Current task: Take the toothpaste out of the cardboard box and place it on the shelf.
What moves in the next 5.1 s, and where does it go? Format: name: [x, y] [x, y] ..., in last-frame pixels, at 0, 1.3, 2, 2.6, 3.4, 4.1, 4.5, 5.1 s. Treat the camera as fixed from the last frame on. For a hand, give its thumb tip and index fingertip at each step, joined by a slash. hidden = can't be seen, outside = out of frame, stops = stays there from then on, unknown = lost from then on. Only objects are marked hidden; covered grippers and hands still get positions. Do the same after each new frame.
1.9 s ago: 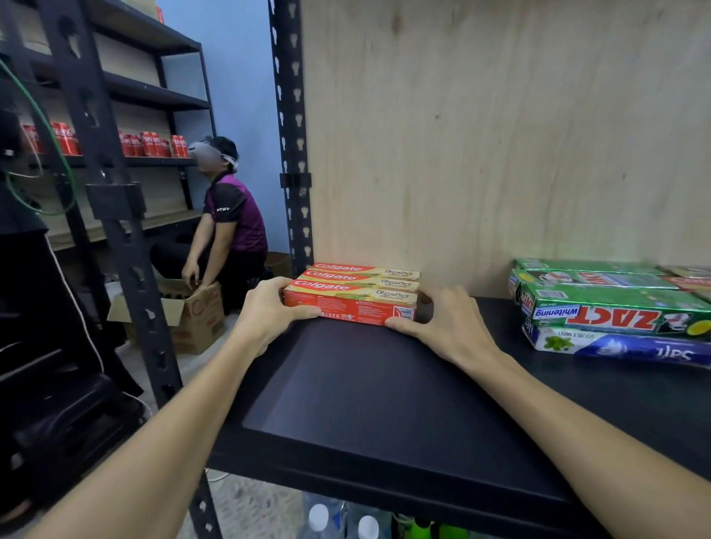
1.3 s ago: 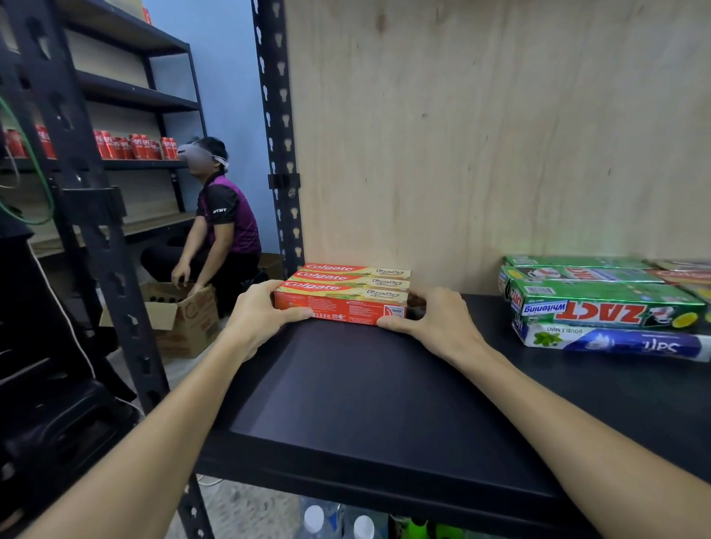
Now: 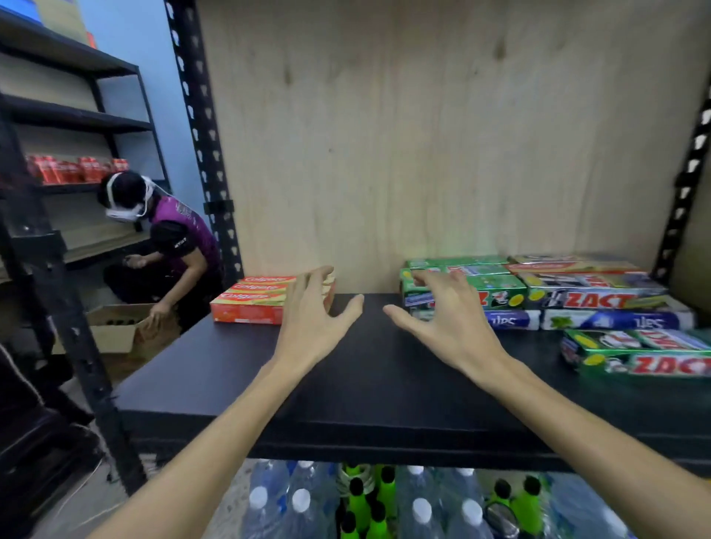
red Colgate toothpaste box: [572, 268] [543, 277] [550, 247] [423, 291] [272, 324] [273, 322] [269, 320] [263, 321]
left hand: [358, 297]/[333, 271] [588, 270]/[532, 254] [555, 237]/[525, 221] [400, 293]/[370, 275] [224, 334]/[205, 317] [229, 331]/[216, 306] stops
right hand: [389, 307]/[412, 277] [617, 268]/[646, 255] [644, 248]/[670, 226] [485, 298]/[515, 268] [296, 331]/[315, 313] [300, 327]/[327, 312] [300, 327]/[324, 314] [300, 324]/[315, 311]

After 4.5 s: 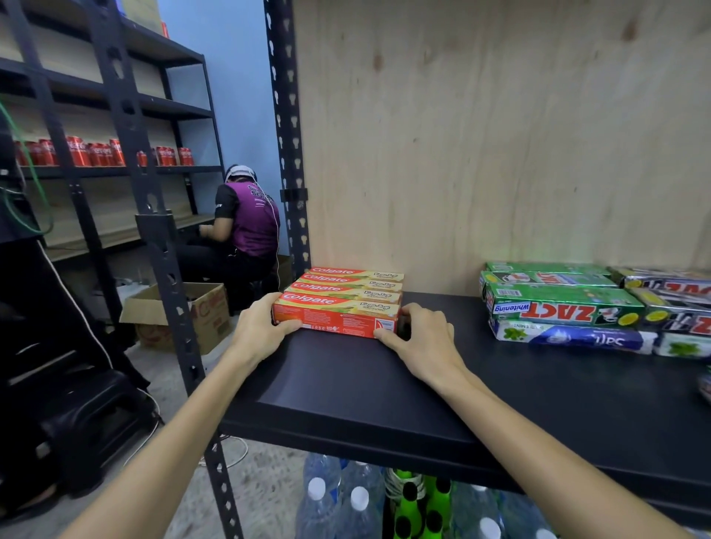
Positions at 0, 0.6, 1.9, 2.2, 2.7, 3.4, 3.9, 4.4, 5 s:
green Zact toothpaste box: [564, 304] [564, 304] [564, 304] [580, 307] [609, 309] [627, 311] [588, 326] [529, 383] [521, 368]
left hand: [300, 321]/[286, 295] [297, 320]/[285, 294] [517, 264]/[517, 282] [521, 272]/[536, 290] [544, 271]/[566, 290] [572, 270]/[586, 278] [541, 340]/[531, 297] [470, 360]/[457, 351] [452, 329]/[452, 340]
right hand: [376, 325]/[398, 313] [376, 322]/[388, 309] [603, 320]/[639, 276] [609, 318]/[638, 273] [635, 319]/[655, 275] [653, 332]/[690, 288] [627, 349]/[655, 310] [594, 385]/[583, 358] [591, 352]/[568, 348]

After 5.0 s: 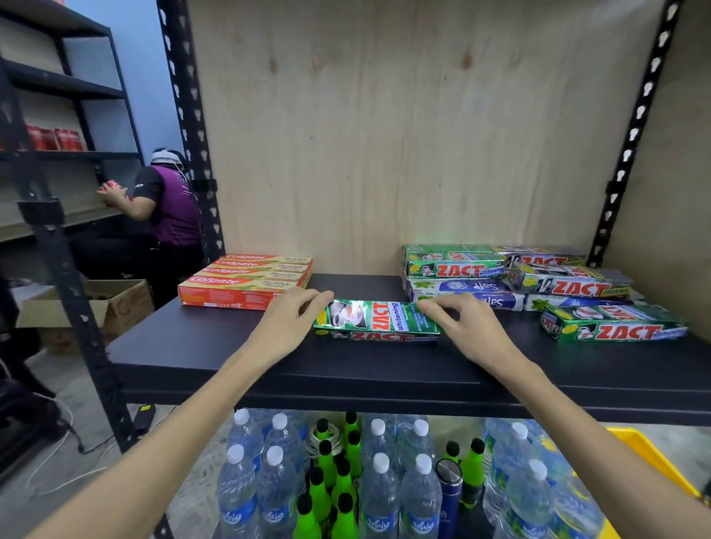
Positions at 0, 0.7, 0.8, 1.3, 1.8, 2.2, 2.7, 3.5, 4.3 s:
green Zact toothpaste box: [375, 320] [357, 307] [352, 301] [351, 282] [352, 270] [350, 268] [353, 262] stops
green Zact toothpaste box: [455, 264] [455, 264] [455, 264] [455, 264] [455, 264] [455, 264] [455, 264] [448, 262] [351, 284]
left hand: [328, 295]/[333, 305] [324, 307]/[320, 284] [322, 300]/[319, 278] [326, 282]/[322, 256] [321, 272]/[316, 251] [321, 270]/[317, 252] [346, 258]/[336, 238] [422, 266]/[409, 240] [322, 286]/[320, 271]
right hand: [421, 303]/[415, 304] [384, 314]/[394, 280] [376, 306]/[388, 271] [368, 292]/[384, 251] [368, 280]/[389, 244] [369, 276]/[391, 243] [376, 262]/[401, 236] [462, 263]/[492, 242] [373, 284]/[394, 268]

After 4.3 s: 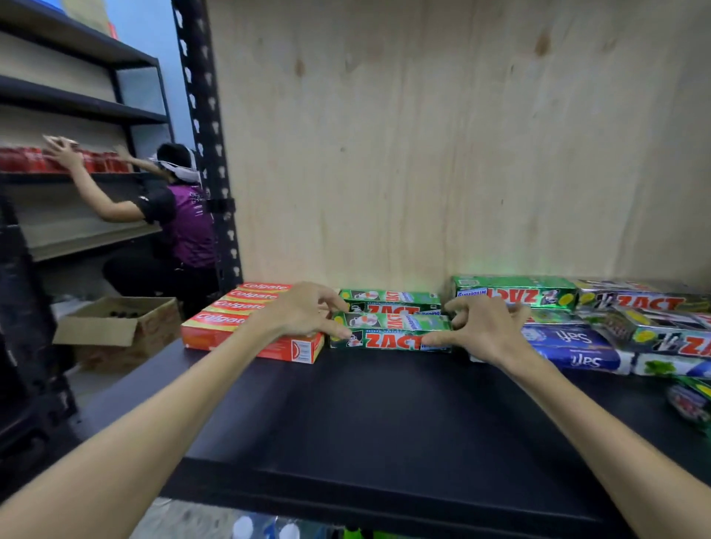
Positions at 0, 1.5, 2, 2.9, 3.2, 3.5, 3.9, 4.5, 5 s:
green Zact toothpaste box: [390, 331] [388, 317] stops
green Zact toothpaste box: [514, 292] [514, 292] [515, 292] [475, 329] [469, 413] [461, 438] [461, 418] [428, 392] [388, 344]
left hand: [353, 332]/[350, 310] [465, 297]/[444, 274] [486, 300]/[463, 276] [411, 311]/[415, 305] [391, 360]/[378, 395] [387, 377]/[387, 384] [397, 386]/[400, 372] [371, 392]/[368, 350] [348, 339]/[344, 313]
right hand: [418, 331]/[444, 308] [508, 306]/[543, 268] [512, 299]/[553, 262] [509, 359]/[519, 313] [524, 430]/[523, 375] [535, 438]/[523, 402] [547, 391]/[516, 372] [471, 408]/[496, 337] [422, 357]/[440, 323]

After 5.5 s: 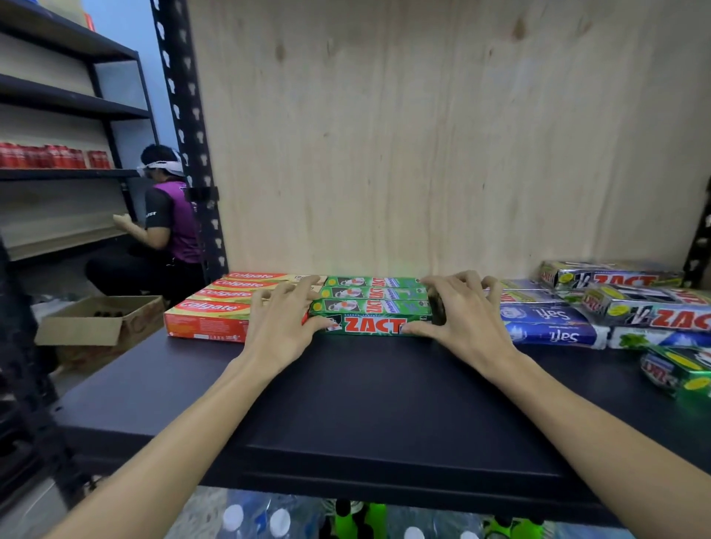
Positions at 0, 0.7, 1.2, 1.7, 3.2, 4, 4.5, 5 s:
green Zact toothpaste box: [681, 370] [681, 370] [681, 370] outside [369, 335] stops
blue and white Safi toothpaste box: [535, 325] [535, 325] [535, 325] [535, 325] [535, 325] [535, 325] [535, 325] [535, 341]
left hand: [331, 310]/[316, 272] [367, 326]/[346, 280] [649, 386]/[588, 324] outside/[659, 337] [328, 340]/[320, 308] [385, 344]/[366, 298] [506, 334]/[474, 297] [511, 349]/[474, 322]
right hand: [402, 325]/[424, 281] [437, 337]/[466, 290] outside outside [408, 349]/[437, 289] [523, 334]/[563, 296] [545, 337]/[574, 289] [561, 353]/[582, 302]

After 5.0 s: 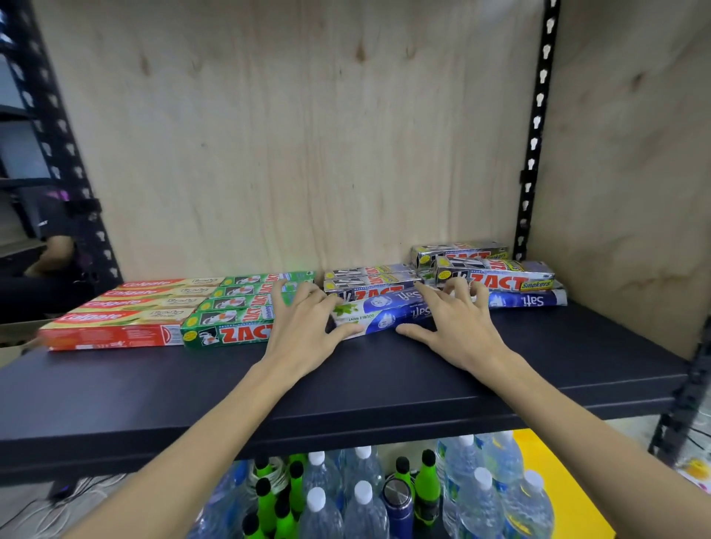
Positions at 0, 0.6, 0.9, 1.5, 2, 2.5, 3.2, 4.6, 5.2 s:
blue and white Safi toothpaste box: [386, 312] [447, 340] [502, 329] [495, 322] stops
pair of silver Zact toothpaste boxes: [373, 282] [373, 282] [373, 282] [373, 282] [373, 282] [369, 284] [358, 285] [351, 284] [351, 284]
silver Zact toothpaste box: [494, 275] [494, 275] [494, 275] [494, 275] [494, 275] [494, 275] [494, 275] [492, 271] [419, 279]
left hand: [362, 321]/[340, 303] [410, 349]/[398, 319] [460, 336]/[441, 306] [450, 324]/[439, 296] [372, 287]/[361, 279] [345, 295]/[340, 263] [335, 292]/[327, 273] [458, 271]/[450, 246] [378, 287]/[372, 256]
right hand: [399, 319]/[420, 278] [487, 347]/[495, 292] [537, 327]/[548, 281] [533, 325]/[534, 284] [475, 280]/[480, 259] [397, 295]/[392, 257] [388, 299]/[398, 282] [511, 279]/[531, 252] [440, 292]/[455, 263]

